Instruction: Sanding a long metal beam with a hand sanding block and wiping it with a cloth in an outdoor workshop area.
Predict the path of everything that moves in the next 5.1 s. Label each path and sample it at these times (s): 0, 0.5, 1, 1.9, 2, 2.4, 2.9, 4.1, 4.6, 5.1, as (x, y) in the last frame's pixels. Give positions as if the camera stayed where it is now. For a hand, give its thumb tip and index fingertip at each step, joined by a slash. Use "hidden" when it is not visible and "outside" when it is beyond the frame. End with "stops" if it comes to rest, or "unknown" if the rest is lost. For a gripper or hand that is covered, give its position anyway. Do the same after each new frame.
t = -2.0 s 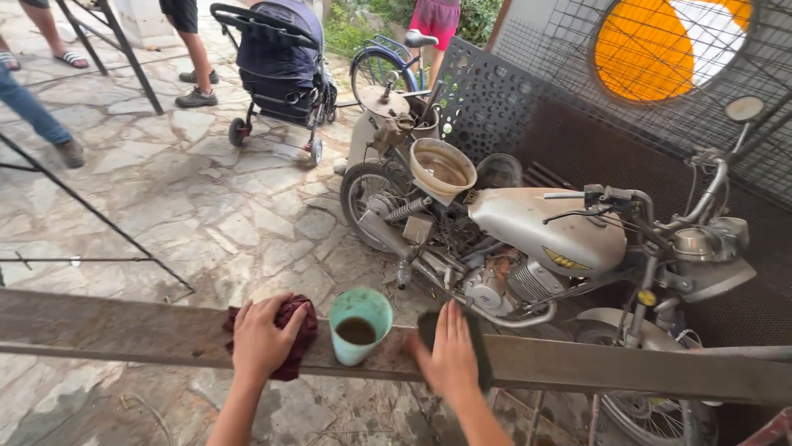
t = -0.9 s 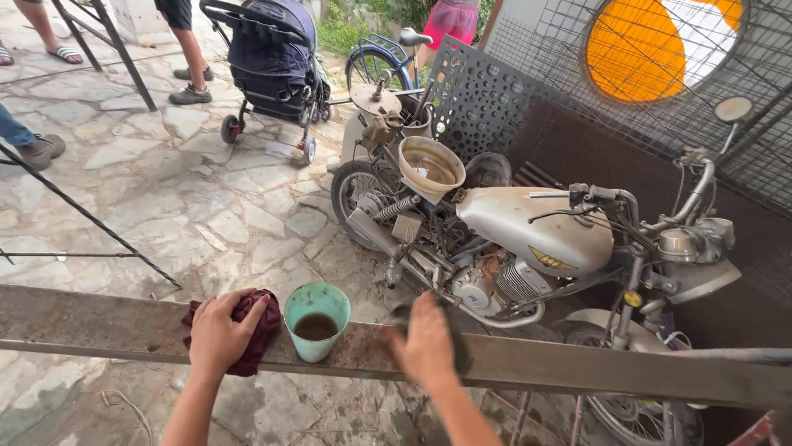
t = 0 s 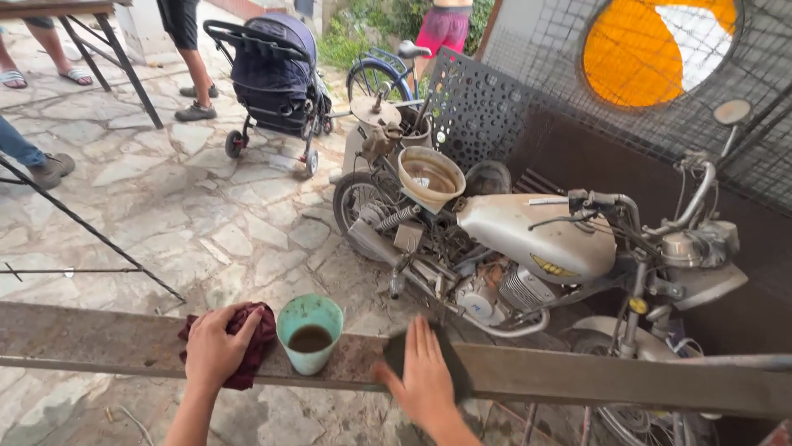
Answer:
dark sandpaper sheet: (427, 359) (449, 362) (465, 346) (426, 378) (430, 381) (481, 342) (460, 359) (427, 365) (428, 386) (456, 366)
right hand: (381, 354)/(420, 317) (398, 363)/(432, 322) (413, 331)/(450, 307) (393, 383)/(407, 337) (398, 386)/(416, 338) (449, 329)/(472, 320) (434, 356)/(461, 321) (394, 378)/(424, 324) (386, 405)/(419, 344) (399, 370)/(441, 326)

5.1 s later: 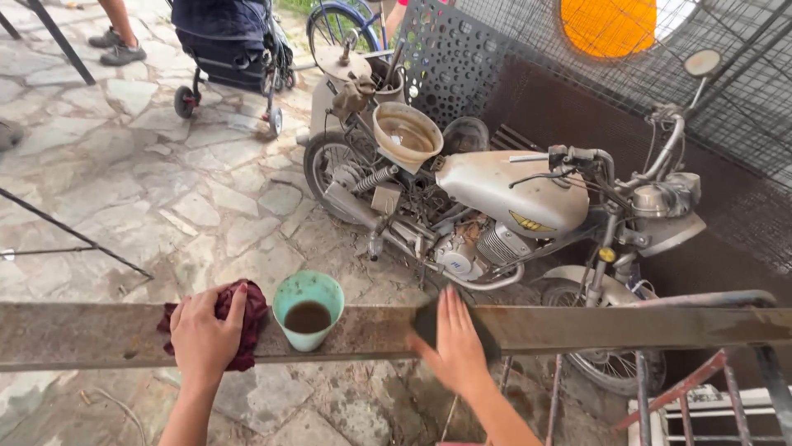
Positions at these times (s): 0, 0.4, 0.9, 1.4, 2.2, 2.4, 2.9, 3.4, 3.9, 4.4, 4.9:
dark sandpaper sheet: (455, 332) (456, 325) (414, 323) (417, 358) (441, 367) (444, 324) (406, 342) (427, 363) (516, 347) (505, 328) (449, 328)
right hand: (400, 341)/(437, 293) (403, 335)/(440, 288) (369, 341)/(401, 291) (379, 382)/(402, 316) (388, 387)/(420, 324) (388, 331)/(430, 289) (359, 354)/(395, 296) (380, 379)/(412, 317) (455, 338)/(495, 305) (458, 322)/(489, 287) (424, 343)/(440, 291)

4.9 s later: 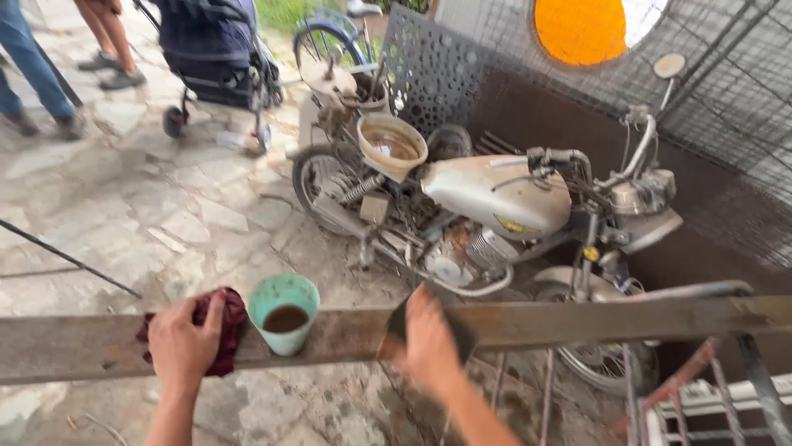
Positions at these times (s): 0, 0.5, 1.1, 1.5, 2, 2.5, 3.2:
dark sandpaper sheet: (428, 330) (425, 352) (459, 326) (451, 329) (416, 327) (356, 341) (403, 312)
right hand: (404, 345)/(419, 294) (381, 368)/(409, 312) (403, 323)/(440, 288) (395, 328)/(431, 290) (365, 333)/(398, 290) (341, 352)/(362, 302) (367, 332)/(395, 285)

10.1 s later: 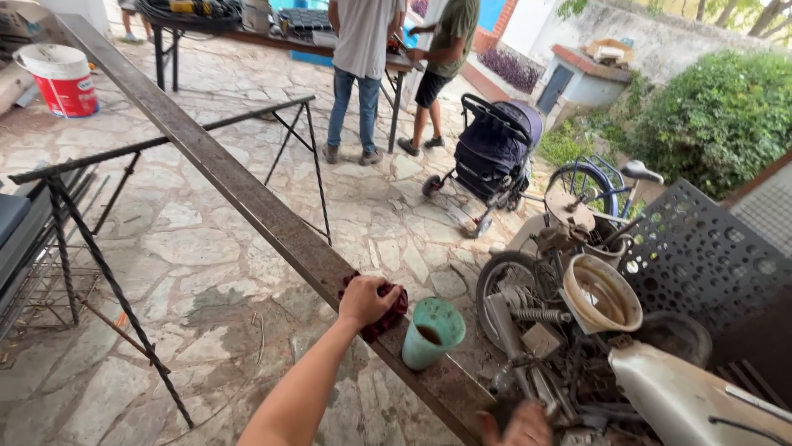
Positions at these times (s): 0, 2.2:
right hand: (479, 410)/(503, 422) (492, 409)/(544, 404)

